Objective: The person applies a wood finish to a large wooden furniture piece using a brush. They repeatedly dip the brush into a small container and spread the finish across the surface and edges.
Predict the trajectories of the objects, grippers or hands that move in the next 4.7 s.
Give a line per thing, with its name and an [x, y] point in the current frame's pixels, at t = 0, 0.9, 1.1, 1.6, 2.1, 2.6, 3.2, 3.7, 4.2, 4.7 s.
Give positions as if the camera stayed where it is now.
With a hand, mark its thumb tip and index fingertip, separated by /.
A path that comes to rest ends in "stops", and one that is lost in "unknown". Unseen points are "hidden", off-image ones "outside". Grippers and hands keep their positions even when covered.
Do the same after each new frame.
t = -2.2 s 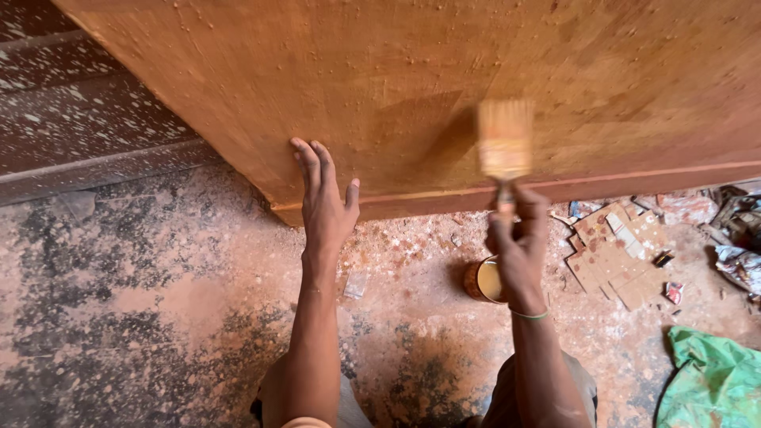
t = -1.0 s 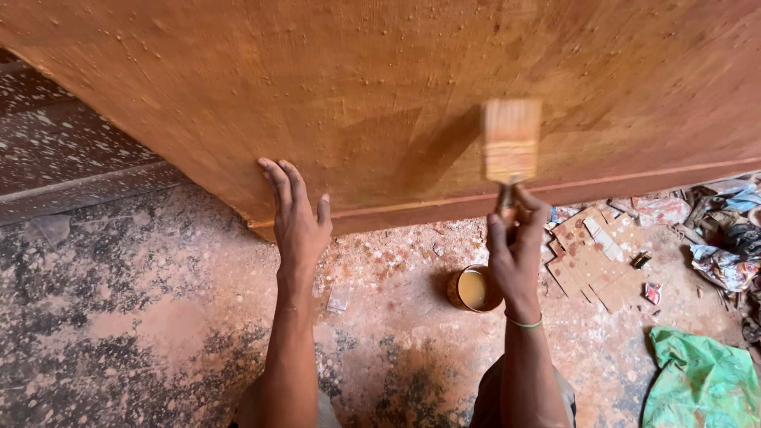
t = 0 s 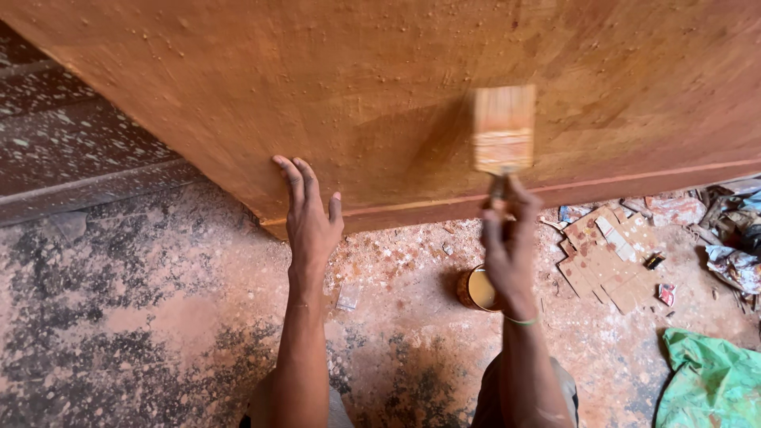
wide flat paintbrush: [503, 155] [405, 188] [417, 164] [364, 228] [382, 169] [352, 234] [389, 168] [366, 218] [578, 166] [393, 205]
left hand: [337, 193]/[298, 157] [333, 189]/[294, 151] [333, 190]/[297, 151] [332, 189]/[295, 149] [329, 192]/[300, 152] [317, 197]/[301, 153] [316, 197]/[301, 153] [321, 191]/[300, 149] stops
right hand: [487, 208]/[501, 178] [417, 234]/[413, 203] [421, 228]/[427, 189] [368, 252]/[368, 234] [393, 234]/[397, 191] [357, 256]/[357, 236] [391, 224]/[394, 191] [374, 251]/[377, 228] [550, 193]/[560, 186] [402, 241]/[401, 223]

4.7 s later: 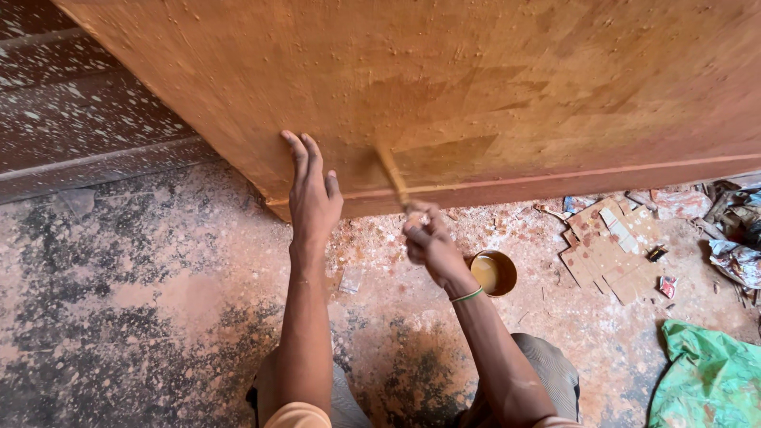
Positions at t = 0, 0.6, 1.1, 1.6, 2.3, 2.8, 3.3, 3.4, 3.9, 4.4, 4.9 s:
wide flat paintbrush: [400, 189] [494, 170] [454, 183] [493, 190] [456, 189] [418, 178] [536, 148] [494, 155] [476, 165] [450, 180] [492, 180]
right hand: [408, 225]/[407, 207] [473, 202]/[486, 186] [450, 211]/[455, 193] [483, 208]/[490, 198] [437, 215]/[452, 199] [416, 221]/[421, 198] [502, 189]/[527, 171] [465, 195]/[482, 176] [464, 199]/[478, 180] [436, 213]/[442, 199] [468, 207]/[487, 197]

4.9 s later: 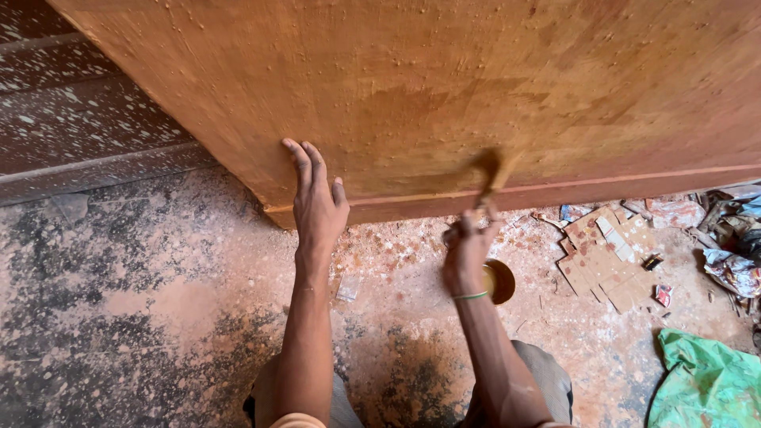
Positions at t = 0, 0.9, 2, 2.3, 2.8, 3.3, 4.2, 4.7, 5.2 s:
wide flat paintbrush: [489, 189] [498, 194] [552, 164] [456, 153] [486, 141] [497, 143] [476, 168] [441, 186] [487, 173]
right hand: [466, 216]/[484, 206] [471, 211]/[489, 203] [510, 195]/[529, 181] [434, 205]/[447, 183] [485, 190]/[484, 168] [481, 191]/[486, 177] [449, 203]/[462, 189] [439, 212]/[441, 196] [466, 204]/[473, 193]

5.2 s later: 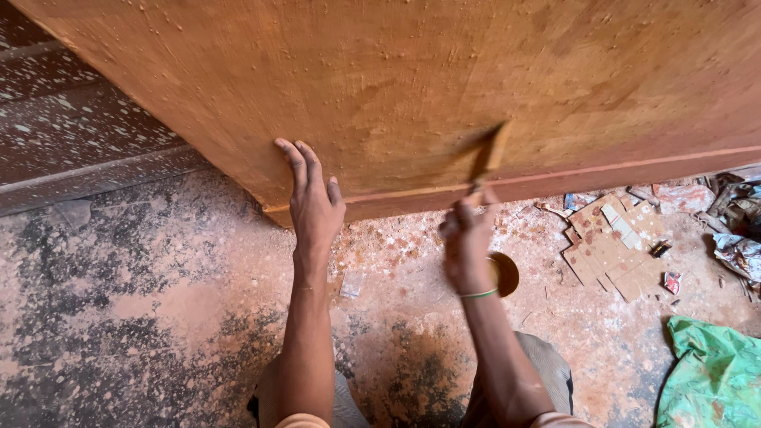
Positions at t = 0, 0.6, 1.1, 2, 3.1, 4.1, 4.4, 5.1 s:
wide flat paintbrush: [486, 164] [493, 176] [410, 187] [437, 176] [452, 150] [460, 144] [438, 199] [486, 166]
right hand: [465, 197]/[472, 185] [473, 203]/[487, 189] [397, 228]/[404, 207] [421, 211]/[430, 196] [439, 205]/[453, 178] [457, 198]/[460, 169] [444, 234]/[446, 212] [484, 208]/[489, 186]

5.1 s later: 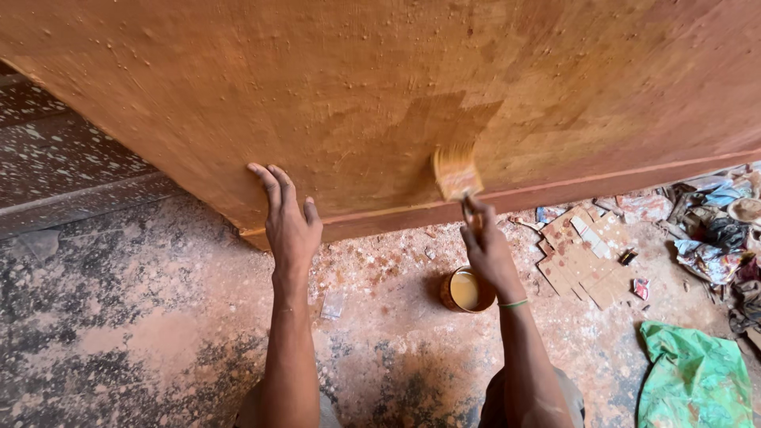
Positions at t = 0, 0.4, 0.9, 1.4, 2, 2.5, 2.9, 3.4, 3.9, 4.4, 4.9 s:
wide flat paintbrush: [461, 184] [486, 189] [496, 179] [506, 192] [422, 210] [427, 204] [481, 190] [421, 194] [548, 186] [406, 198] [383, 211]
right hand: [461, 224]/[465, 202] [489, 224]/[495, 203] [495, 216]/[504, 199] [498, 222]/[509, 210] [427, 236]/[426, 220] [421, 233]/[419, 223] [481, 219]/[479, 211] [419, 244]/[422, 217] [517, 210]/[536, 200] [414, 242]/[417, 222] [400, 250]/[393, 232]

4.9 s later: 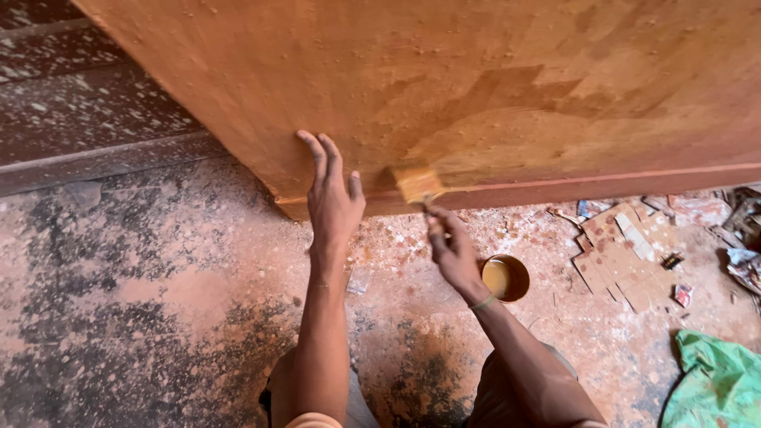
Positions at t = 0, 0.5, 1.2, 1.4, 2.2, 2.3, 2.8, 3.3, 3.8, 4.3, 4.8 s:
wide flat paintbrush: [422, 191] [435, 187] [494, 174] [472, 180] [527, 173] [506, 172] [416, 215] [450, 177] [412, 209] [426, 181] [401, 203]
right hand: [436, 232]/[430, 214] [435, 234]/[432, 214] [471, 230]/[487, 206] [457, 231]/[467, 207] [491, 226]/[513, 208] [478, 224]/[494, 202] [414, 246]/[420, 231] [435, 234]/[445, 208] [415, 238]/[410, 227] [424, 231]/[424, 209] [402, 229]/[400, 213]

